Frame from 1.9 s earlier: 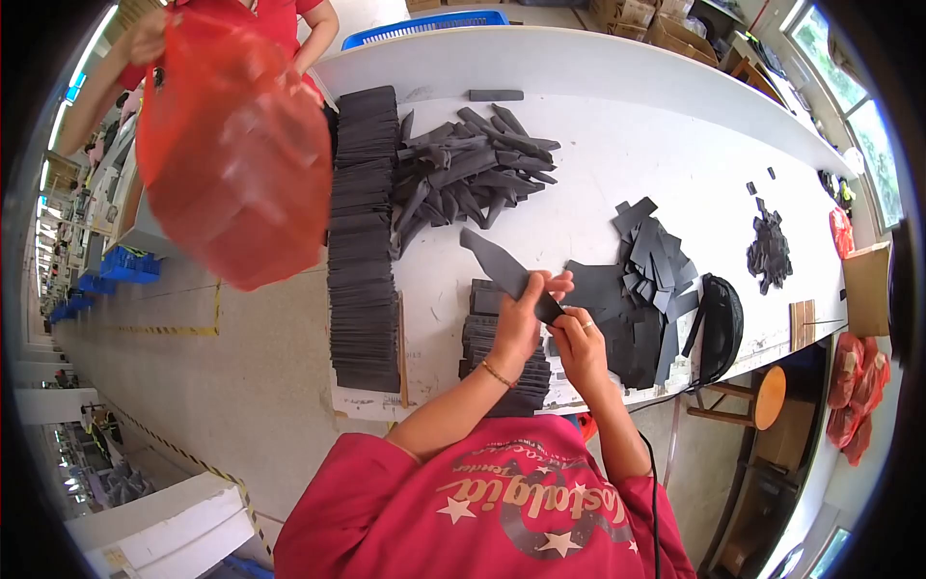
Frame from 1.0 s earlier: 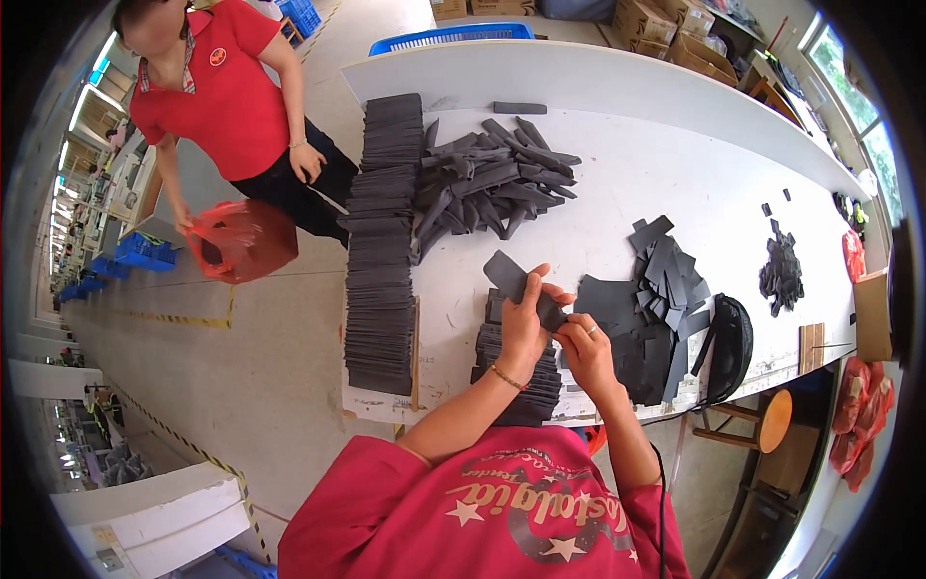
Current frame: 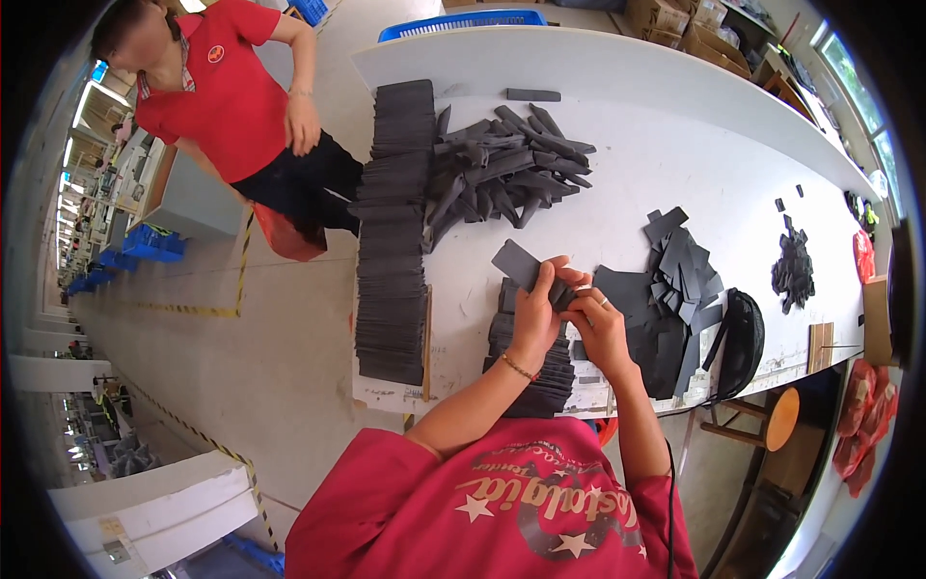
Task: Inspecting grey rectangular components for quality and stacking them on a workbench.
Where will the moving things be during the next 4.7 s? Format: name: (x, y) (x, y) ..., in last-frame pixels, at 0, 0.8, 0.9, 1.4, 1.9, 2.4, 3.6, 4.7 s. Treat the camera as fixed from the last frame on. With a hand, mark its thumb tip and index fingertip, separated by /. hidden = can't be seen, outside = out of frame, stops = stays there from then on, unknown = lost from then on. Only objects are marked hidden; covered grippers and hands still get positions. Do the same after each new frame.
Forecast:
grey fabric sleeve: (532, 275) (537, 278) (537, 279) (542, 290) (539, 275) (540, 273) (533, 311) (513, 299)
left hand: (544, 265)/(564, 262) (500, 241)/(517, 233) (498, 244)/(514, 235) (500, 250)/(512, 250) (504, 257)/(522, 253) (541, 285)/(545, 291) (529, 276)/(540, 286) (497, 263)/(508, 265)
right hand: (567, 317)/(572, 311) (587, 295)/(589, 296) (586, 296)/(585, 296) (578, 295)/(578, 296) (574, 312)/(575, 295) (573, 302)/(567, 298) (542, 300)/(539, 287) (539, 306)/(539, 305)

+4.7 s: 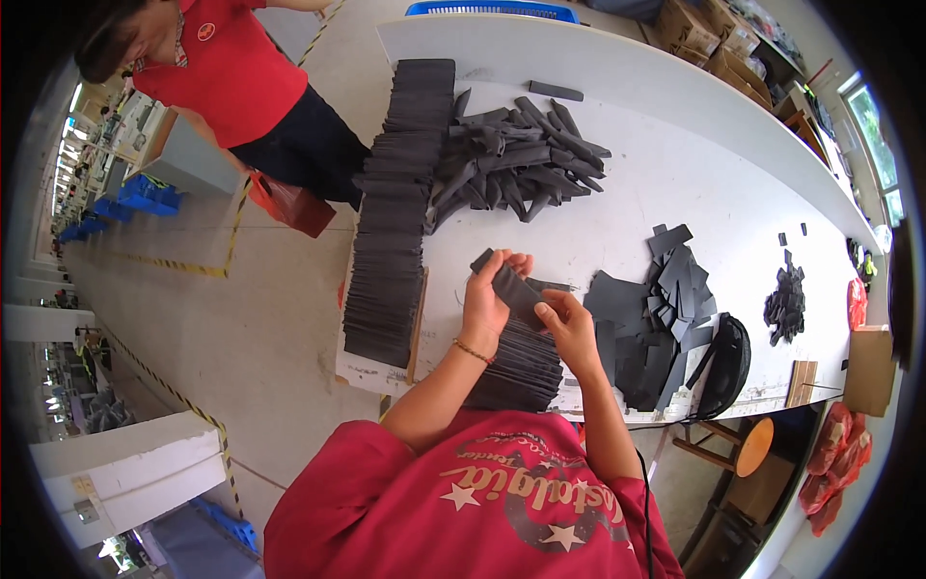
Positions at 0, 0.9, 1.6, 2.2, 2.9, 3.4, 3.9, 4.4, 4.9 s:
grey fabric sleeve: (514, 291) (528, 305) (531, 302) (531, 302) hidden hidden hidden hidden hidden
grey fabric sleeve: hidden (453, 209) (459, 238) (466, 254) (512, 262) (532, 270) (536, 272) (522, 274) (531, 271)
flat dark insert strip: hidden hidden hidden (603, 314) (611, 314) (570, 309) (573, 306) hidden hidden
left hand: (503, 253)/(514, 257) (451, 237)/(456, 242) (460, 244)/(460, 240) (469, 257)/(471, 257) (516, 258)/(519, 258) (536, 264)/(541, 265) (551, 276)/(548, 262) (542, 264)/(555, 265) (540, 251)/(556, 249)
right hand: (540, 302)/(539, 301) (557, 314)/(556, 310) (602, 328)/(603, 317) (609, 318)/(607, 309) (603, 307)/(612, 307) (571, 323)/(576, 306) (566, 315)/(580, 289) (558, 326)/(570, 315) (567, 322)/(574, 314)

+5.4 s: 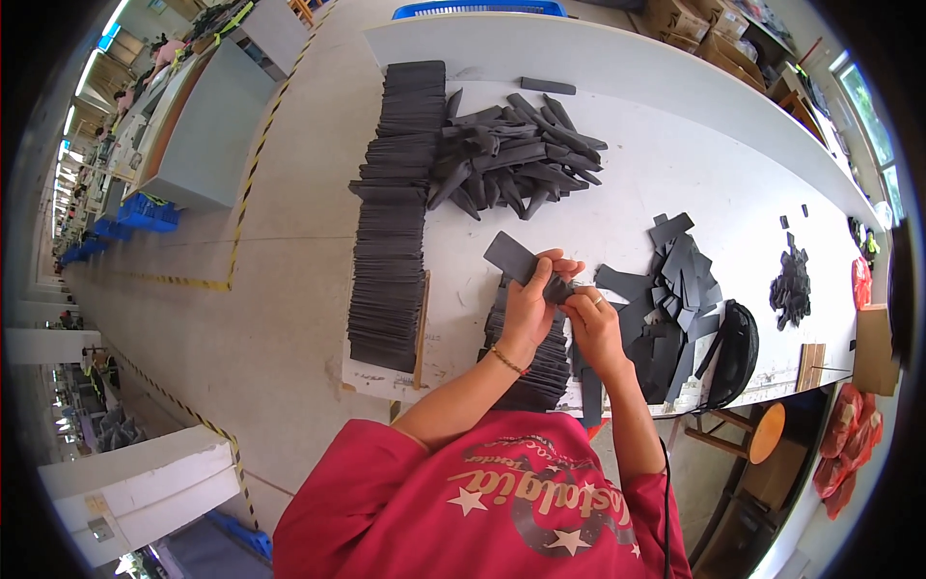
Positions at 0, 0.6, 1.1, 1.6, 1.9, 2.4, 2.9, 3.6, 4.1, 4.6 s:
grey fabric sleeve: (528, 269) (528, 263) (534, 277) (528, 274) (527, 304) (538, 305) (538, 305) (538, 305) hidden hidden
grey fabric sleeve: hidden (453, 184) (453, 184) (453, 184) (453, 184) (453, 184) (472, 229) (520, 263) (527, 263) (535, 268)
flat dark insert strip: hidden hidden hidden hidden hidden (582, 342) (581, 332) (612, 297) (574, 307) (583, 300)
left hand: (543, 259)/(559, 252) (533, 244)/(550, 236) (498, 246)/(505, 242) (492, 244)/(497, 239) (496, 275)/(501, 276) (443, 186)/(436, 175) (472, 229)/(465, 231) (523, 259)/(525, 257) (532, 259)/(535, 257) (542, 268)/(541, 253)
right hand: (566, 310)/(571, 304) (571, 293)/(575, 297) (575, 290)/(580, 295) (564, 291)/(565, 288) (552, 314)/(555, 316) (596, 327)/(606, 327) (577, 347)/(596, 337) (604, 297)/(625, 287) (565, 323)/(575, 294) (571, 308)/(579, 285)

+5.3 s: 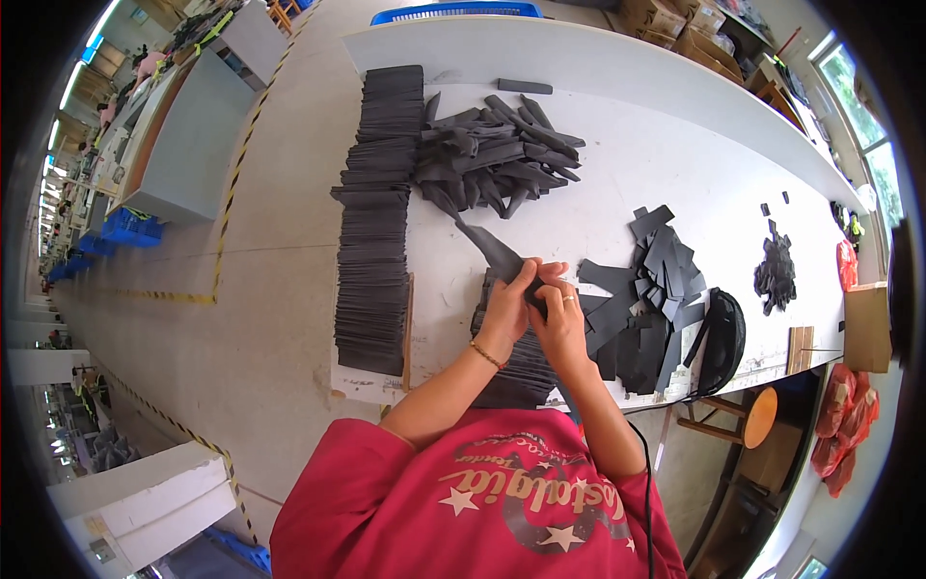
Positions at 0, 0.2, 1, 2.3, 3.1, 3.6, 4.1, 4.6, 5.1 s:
grey fabric sleeve: (502, 261) (491, 265) (503, 268) (502, 281) (523, 307) (523, 307) (523, 307) hidden hidden
grey fabric sleeve: hidden (442, 202) (442, 202) (442, 202) (442, 202) (446, 209) (487, 263) (497, 267) (506, 265)
flat dark insert strip: (571, 393) (571, 393) (571, 393) (571, 393) (571, 393) (566, 376) (575, 301) (556, 330) (554, 313)
left hand: (528, 261)/(543, 261) (504, 252)/(518, 250) (512, 254)/(534, 253) (468, 249)/(476, 245) (433, 227)/(437, 228) (441, 205)/(437, 204) (484, 266)/(488, 264) (497, 268)/(498, 265) (503, 275)/(507, 262)
right hand: (533, 310)/(541, 293) (536, 315)/(544, 298) (544, 308)/(548, 301) (545, 291)/(550, 292) (563, 309)/(569, 305) (557, 393)/(571, 373) (564, 312)/(588, 288) (540, 335)/(555, 323) (541, 328)/(551, 298)

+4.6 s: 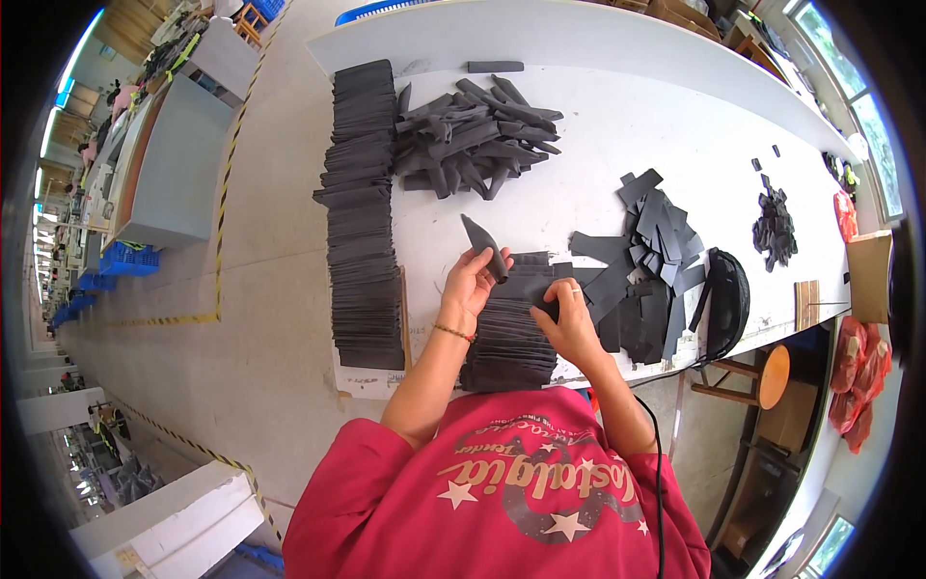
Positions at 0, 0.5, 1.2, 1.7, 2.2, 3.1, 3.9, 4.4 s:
flat dark insert strip: (550, 305) (546, 288) (547, 282) (548, 287) (541, 280) hidden hidden hidden
left hand: (488, 250)/(489, 246) (494, 256)/(497, 242) (490, 240)/(497, 241) (492, 245)/(493, 243) (499, 241)/(499, 244) (511, 240)/(527, 235) (494, 237)/(516, 235) (483, 230)/(498, 225)
right hand: (536, 312)/(551, 298) (537, 305)/(544, 274) (545, 299)/(548, 276) (544, 299)/(550, 275) (541, 292)/(543, 272) (532, 292)/(539, 275) (534, 292)/(540, 281) (538, 292)/(545, 288)

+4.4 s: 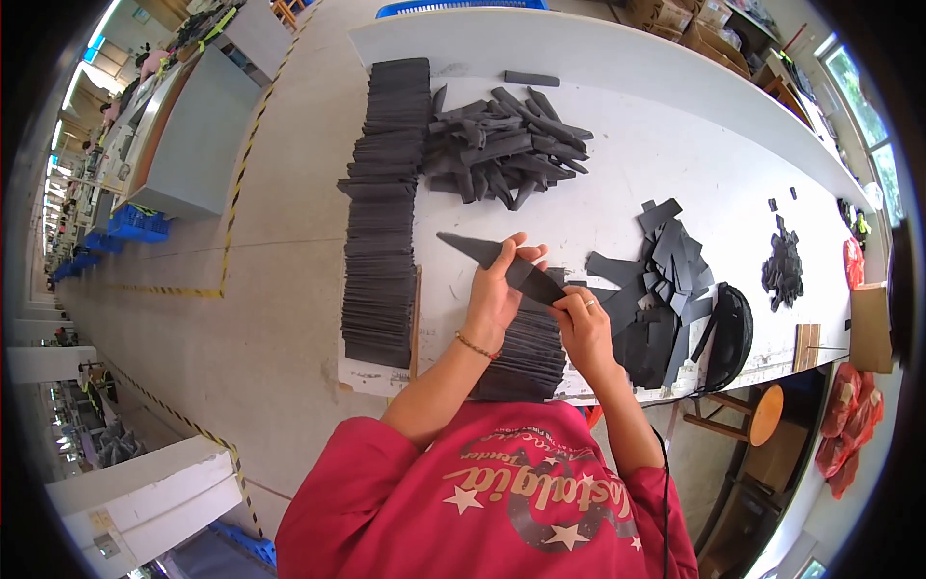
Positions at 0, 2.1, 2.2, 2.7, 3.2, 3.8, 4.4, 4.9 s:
grey fabric sleeve: (505, 263) (504, 259) (504, 255) (523, 265) (526, 294) (535, 305) stops
grey fabric sleeve: hidden hidden hidden hidden hidden (452, 180) (491, 215) (504, 243)
flat dark insert strip: hidden hidden hidden hidden hidden (616, 305) (618, 317) (574, 305)
left hand: (508, 240)/(523, 236) (513, 244)/(533, 237) (509, 238)/(528, 230) (487, 233)/(505, 225) (475, 259)/(482, 259) (455, 184)/(451, 179) (489, 213)/(491, 218) (512, 240)/(511, 240)
right hand: (555, 307)/(562, 304) (546, 298)/(554, 292) (538, 289)/(546, 286) (556, 280)/(561, 280) (564, 300)/(563, 298) (612, 313)/(620, 308) (630, 306)/(631, 304) (566, 321)/(586, 304)

